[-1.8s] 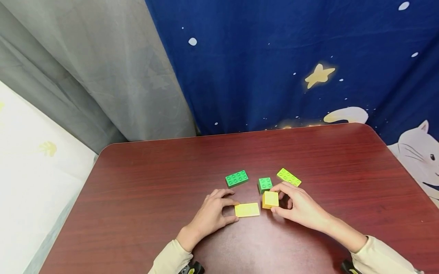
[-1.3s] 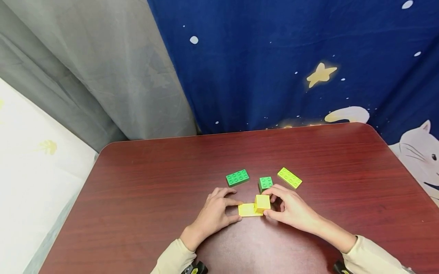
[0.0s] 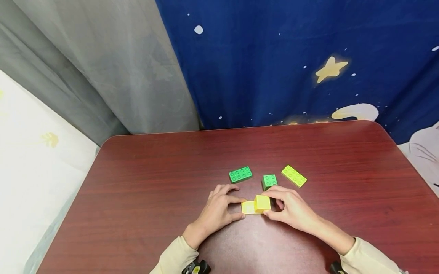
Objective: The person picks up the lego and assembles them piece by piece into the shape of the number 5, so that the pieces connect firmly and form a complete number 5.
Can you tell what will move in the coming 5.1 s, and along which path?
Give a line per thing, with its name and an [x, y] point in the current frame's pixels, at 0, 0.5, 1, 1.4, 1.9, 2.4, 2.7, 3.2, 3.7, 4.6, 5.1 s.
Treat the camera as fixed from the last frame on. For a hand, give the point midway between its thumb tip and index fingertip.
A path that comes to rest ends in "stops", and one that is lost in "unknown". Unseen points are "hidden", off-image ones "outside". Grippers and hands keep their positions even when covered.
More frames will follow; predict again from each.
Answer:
right hand: [258, 207] [258, 207] [256, 207] [257, 207] [257, 208] [261, 208] [269, 207] [288, 189] [287, 179] [247, 169] [242, 173]

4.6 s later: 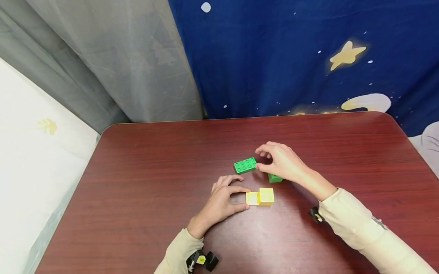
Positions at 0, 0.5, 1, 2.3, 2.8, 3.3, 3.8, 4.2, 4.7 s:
long green lego brick: [246, 165] [246, 165] [245, 163] [263, 184] [262, 191] stops
right hand: [253, 161] [248, 165] [248, 163] [268, 189] [267, 194] [267, 196] stops

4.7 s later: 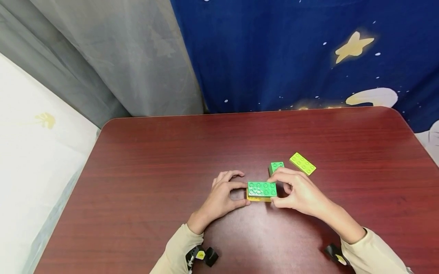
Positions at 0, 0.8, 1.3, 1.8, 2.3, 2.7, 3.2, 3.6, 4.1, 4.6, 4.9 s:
flat yellow lego plate: [257, 200] [263, 202] [264, 203] [264, 203] [264, 203] [265, 203] [265, 204] [266, 207] [266, 209] [267, 212] [267, 215]
square yellow lego block: [265, 199] [267, 200] [268, 201] [267, 202] [268, 201] [270, 202] [269, 202] [270, 205] [270, 207] hidden hidden
long green lego brick: [262, 190] [263, 190] [263, 191] [263, 191] [264, 191] [265, 191] [264, 192] [265, 194] [264, 197] [272, 199] [273, 200]
square green lego block: [276, 167] [276, 167] [276, 167] [276, 167] [280, 171] [280, 172] [280, 171] [283, 173] [273, 181] [262, 200] [261, 204]
left hand: [246, 196] [254, 193] [255, 193] [255, 194] [255, 193] [256, 195] [256, 195] [256, 198] [255, 200] [255, 203] [256, 204]
right hand: [267, 194] [268, 196] [282, 184] [281, 172] [277, 170] [278, 170] [276, 172] [278, 174] [266, 181] [258, 195] [256, 197]

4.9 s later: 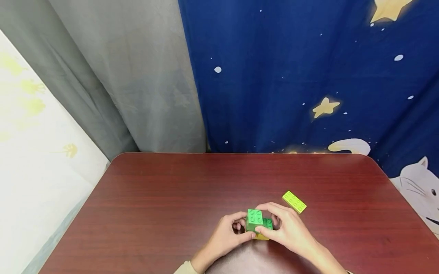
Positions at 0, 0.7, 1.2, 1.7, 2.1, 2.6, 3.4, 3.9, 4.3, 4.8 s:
flat lime green lego plate: [294, 202] [294, 202] [294, 202] [294, 202] [294, 202] [294, 202] [294, 202] [296, 201] [293, 201] [282, 201]
right hand: [251, 221] [250, 223] [250, 224] [251, 222] [250, 224] [250, 226] [297, 201] [294, 204] [292, 206] [281, 207]

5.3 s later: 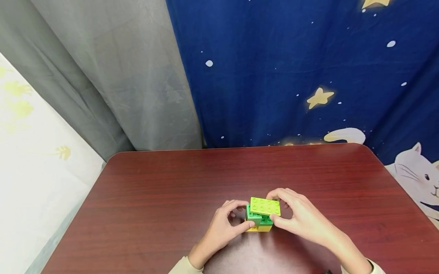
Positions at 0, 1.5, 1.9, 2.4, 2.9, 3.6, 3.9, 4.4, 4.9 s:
left hand: [249, 215] [248, 210] [248, 208] [244, 207] [244, 204] [246, 200] [247, 201] [247, 202] [243, 207]

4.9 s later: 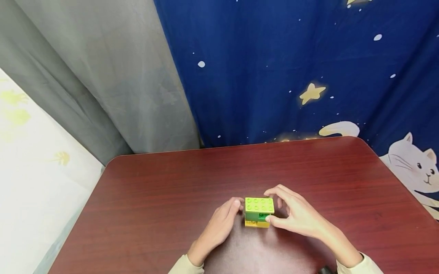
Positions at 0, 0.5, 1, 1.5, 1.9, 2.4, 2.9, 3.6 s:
long green lego brick: [261, 218] [261, 216] [258, 212] [257, 210] [253, 207] stops
square green lego block: [252, 215] [252, 212] [251, 203] [250, 199] stops
flat lime green lego plate: [259, 205] [259, 201] [257, 190] [254, 188] [249, 187] [251, 189] stops
right hand: [262, 209] [265, 216] [264, 214] [262, 209] [258, 214] stops

